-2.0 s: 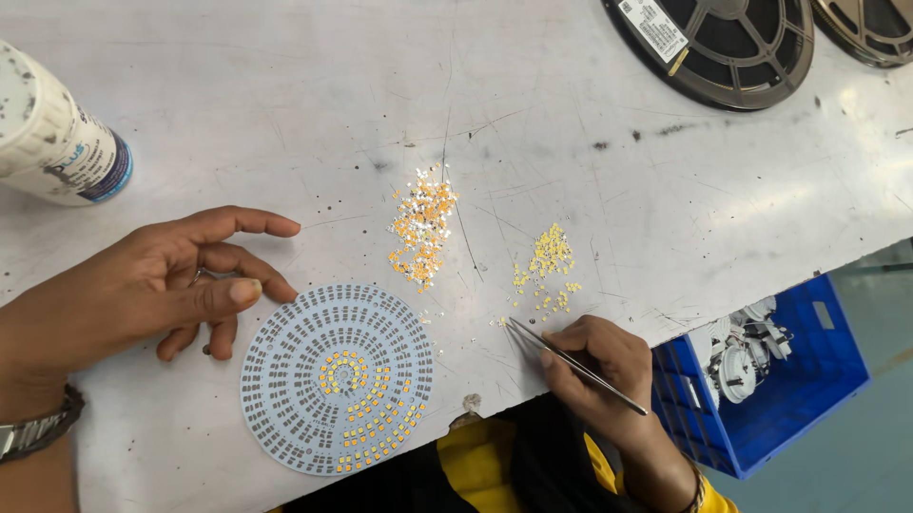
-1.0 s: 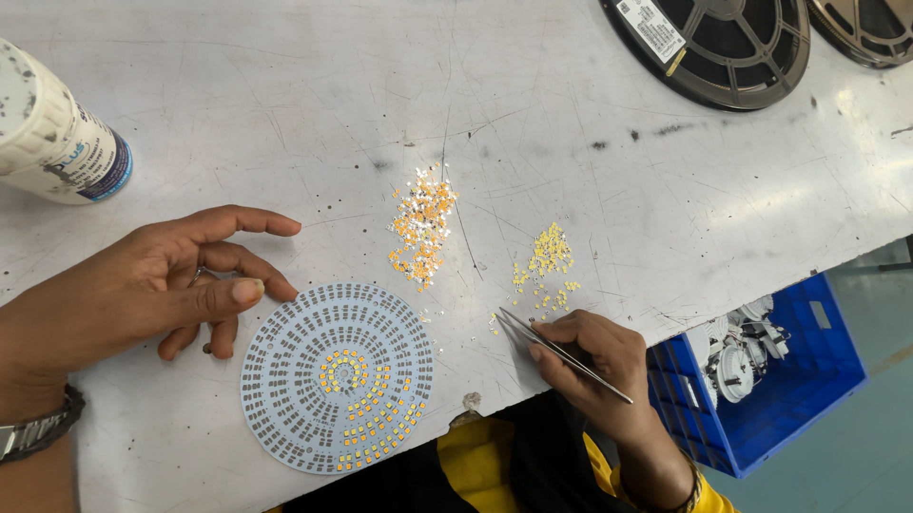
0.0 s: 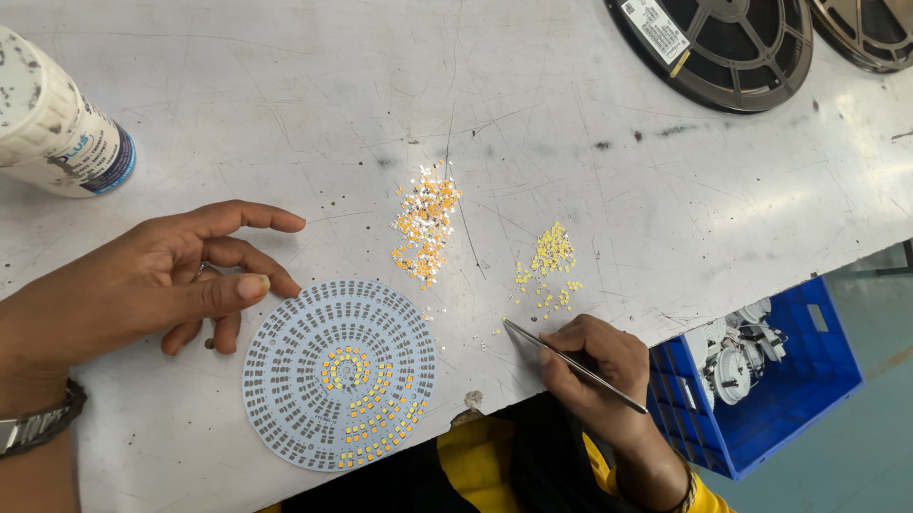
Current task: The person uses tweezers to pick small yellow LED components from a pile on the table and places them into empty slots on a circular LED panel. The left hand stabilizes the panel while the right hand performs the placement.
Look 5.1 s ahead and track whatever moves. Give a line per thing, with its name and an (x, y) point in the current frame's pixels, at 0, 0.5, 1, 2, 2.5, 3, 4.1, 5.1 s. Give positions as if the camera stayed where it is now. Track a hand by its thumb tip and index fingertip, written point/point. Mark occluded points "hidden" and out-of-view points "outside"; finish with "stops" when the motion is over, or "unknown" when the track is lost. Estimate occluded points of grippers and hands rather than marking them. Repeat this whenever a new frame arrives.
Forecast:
metal tweezers: (575, 366) (577, 371) (563, 377) (529, 408) (570, 372) (497, 418) (582, 347) (495, 393)
small yellow LED chip: hidden (508, 325) (490, 331) hidden hidden hidden hidden hidden
small yellow LED chip: hidden hidden hidden (507, 322) (498, 332) (413, 380) hidden hidden
left hand: (284, 274)/(287, 231) (285, 280)/(289, 237) (282, 280)/(307, 230) (289, 272)/(319, 214) (273, 276)/(297, 227) (275, 276)/(310, 215) (269, 276)/(280, 234) (287, 271)/(312, 214)
right hand: (541, 350)/(550, 344) (544, 354)/(553, 346) (527, 357)/(539, 355) (489, 391)/(500, 382) (536, 363)/(548, 351) (461, 409)/(472, 395) (549, 333)/(559, 322) (459, 396)/(467, 377)

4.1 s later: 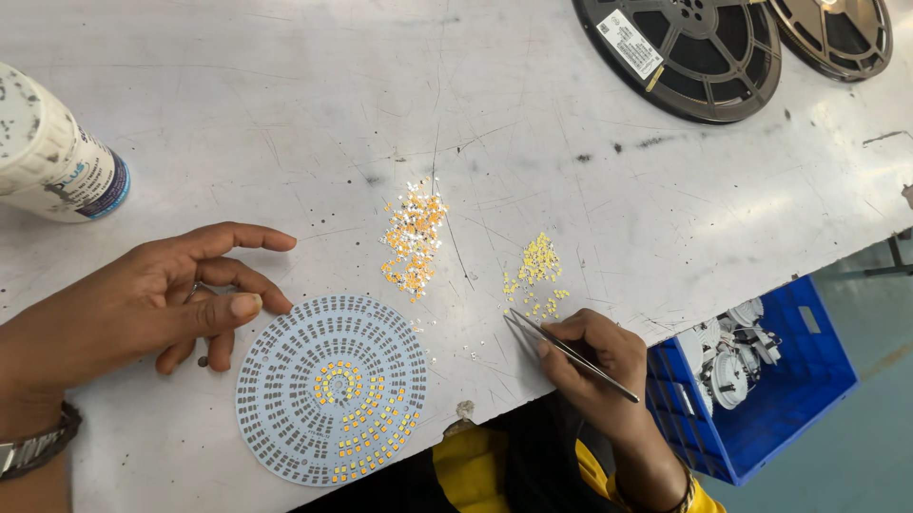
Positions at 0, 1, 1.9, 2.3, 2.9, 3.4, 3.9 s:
metal tweezers: (575, 356) (491, 403) (600, 350) (576, 362) (580, 360) (537, 385) (496, 387)
circular LED panel: (331, 390) (344, 379) (330, 391) (328, 393) (329, 392) (341, 384) (349, 383)
small yellow LED chip: hidden hidden hidden (508, 316) (509, 321) (455, 370) (415, 378)
left hand: (267, 293)/(277, 251) (287, 289)/(309, 232) (268, 291)/(277, 251) (261, 293)/(273, 251) (263, 291)/(272, 249) (272, 294)/(298, 246) (299, 295)/(313, 237)
right hand: (543, 343)/(552, 332) (456, 407)/(463, 389) (569, 334)/(576, 326) (543, 351)/(551, 341) (545, 351)/(553, 339) (510, 388)/(511, 378) (463, 396)/(464, 377)

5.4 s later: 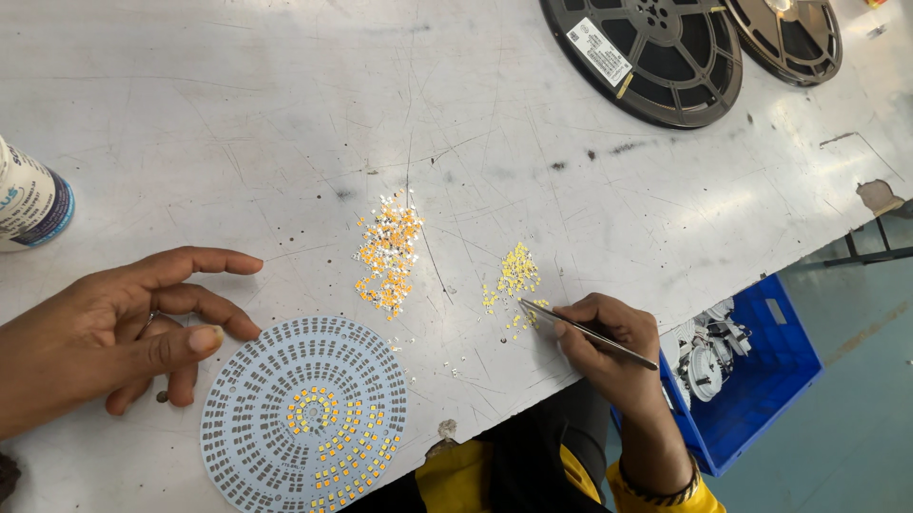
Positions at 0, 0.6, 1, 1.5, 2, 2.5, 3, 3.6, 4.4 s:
metal tweezers: (589, 335) (581, 335) (584, 335) (505, 430) (501, 420) (564, 399) (579, 359) (573, 370) (563, 374)
circular LED panel: (304, 418) (305, 416) (310, 415) (322, 398) (321, 398) (307, 412) (303, 416) (297, 420) (296, 420)
small yellow LED chip: hidden hidden (517, 299) (420, 407) hidden hidden hidden hidden hidden
small yellow LED chip: hidden hidden hidden hidden hidden hidden (509, 324) (499, 337) (492, 343)
left hand: (231, 327)/(240, 272) (234, 322)/(239, 271) (251, 317)/(251, 269) (266, 310)/(286, 243) (264, 308)/(283, 243) (247, 312)/(251, 262) (230, 314)/(237, 268) (222, 323)/(231, 272) (216, 321)/(223, 271)
right hand: (560, 327)/(560, 316) (553, 328)/(554, 315) (559, 325)/(557, 315) (469, 428)/(474, 412) (463, 421)/(467, 405) (532, 392)/(539, 378) (548, 353)/(556, 344) (539, 366)/(546, 354) (531, 374)/(538, 358)

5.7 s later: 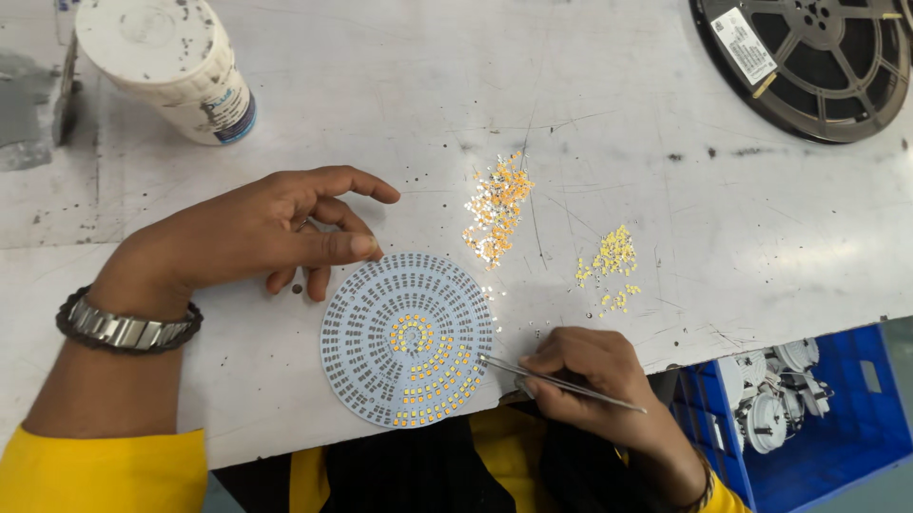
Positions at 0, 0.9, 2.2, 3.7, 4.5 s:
metal tweezers: (565, 385) (626, 370) (656, 367) (558, 389) (625, 387)
circular LED panel: (407, 341) (396, 346) (379, 354) (404, 343) (379, 351)
small yellow LED chip: hidden hidden (583, 318) (480, 362) hidden
left hand: (375, 249)/(393, 200) (365, 251)/(376, 207) (340, 253)/(347, 212) (385, 252)/(398, 203) (345, 252)/(353, 214)
right hand: (533, 385)/(538, 368) (588, 362)/(593, 353) (622, 355)/(628, 346) (522, 388)/(532, 376) (597, 368)/(612, 364)

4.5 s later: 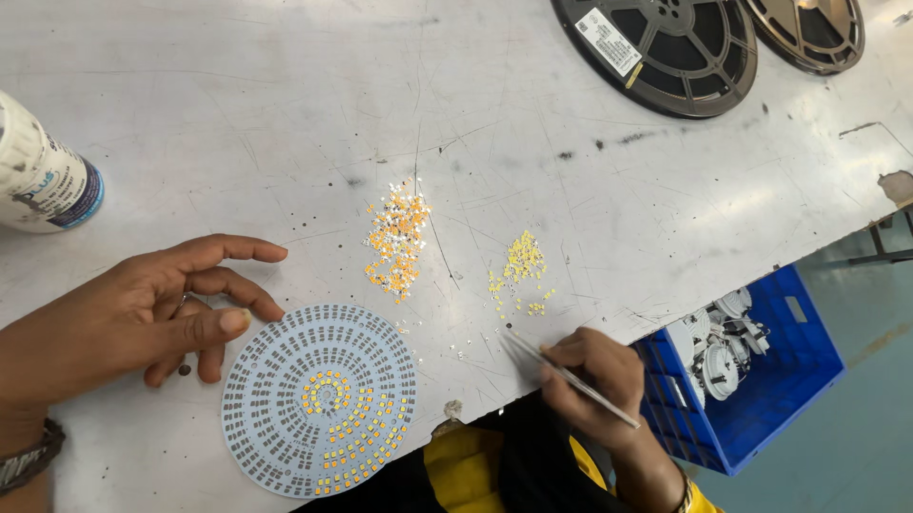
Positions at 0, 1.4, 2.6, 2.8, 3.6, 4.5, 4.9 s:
metal tweezers: (571, 379) (571, 367) (514, 384) (568, 350) (563, 349) (512, 373) (507, 373)
circular LED panel: (318, 400) (327, 399) (334, 393) (329, 399) (315, 408) (335, 392) (337, 392)
small yellow LED chip: hidden hidden hidden hidden (494, 319) (429, 372) hidden
left hand: (258, 306)/(266, 262) (263, 317)/(286, 258) (282, 306)/(299, 249) (269, 315)/(291, 258) (254, 314)/(257, 268) (287, 308)/(305, 248) (293, 308)/(308, 249)
right hand: (542, 366)/(555, 359) (537, 362)/(543, 353) (483, 395)/(485, 376) (533, 344)/(536, 336) (534, 346)/(537, 332) (486, 386)/(485, 371) (477, 386)/(476, 371)

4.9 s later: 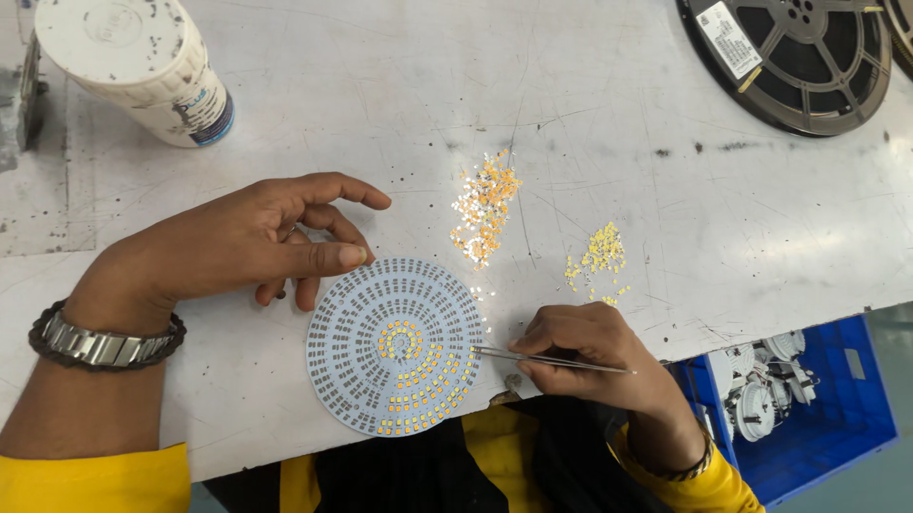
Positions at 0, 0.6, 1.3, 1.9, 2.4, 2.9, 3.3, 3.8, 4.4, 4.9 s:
metal tweezers: (556, 362) (634, 343) (628, 348) (614, 362) (545, 370) (562, 373) (649, 331) (638, 338) (640, 333) (543, 355)
circular LED panel: (394, 346) (375, 357) (374, 359) (400, 357) (417, 359) (413, 362) (398, 372) (398, 375) (407, 371) (421, 359)
small yellow LED chip: hidden hidden hidden (530, 329) (459, 354) hidden hidden hidden hidden hidden
small yellow LED chip: hidden hidden hidden hidden hidden hidden hidden hidden (565, 293) (461, 352)
left hand: (371, 257)/(384, 207) (344, 265)/(350, 222) (340, 263)/(345, 220) (369, 269)/(398, 216) (405, 270)/(424, 215) (402, 270)/(422, 220) (379, 286)/(403, 237) (380, 292)/(398, 241) (393, 287)/(416, 234) (420, 273)/(436, 217)
right hand: (524, 370)/(525, 355) (604, 333)/(610, 325) (596, 338)/(602, 326) (577, 353)/(584, 346) (511, 376)/(513, 359) (525, 372)/(530, 357) (618, 321)/(621, 313) (604, 330)/(611, 317) (609, 327)/(611, 314) (512, 369)/(508, 351)

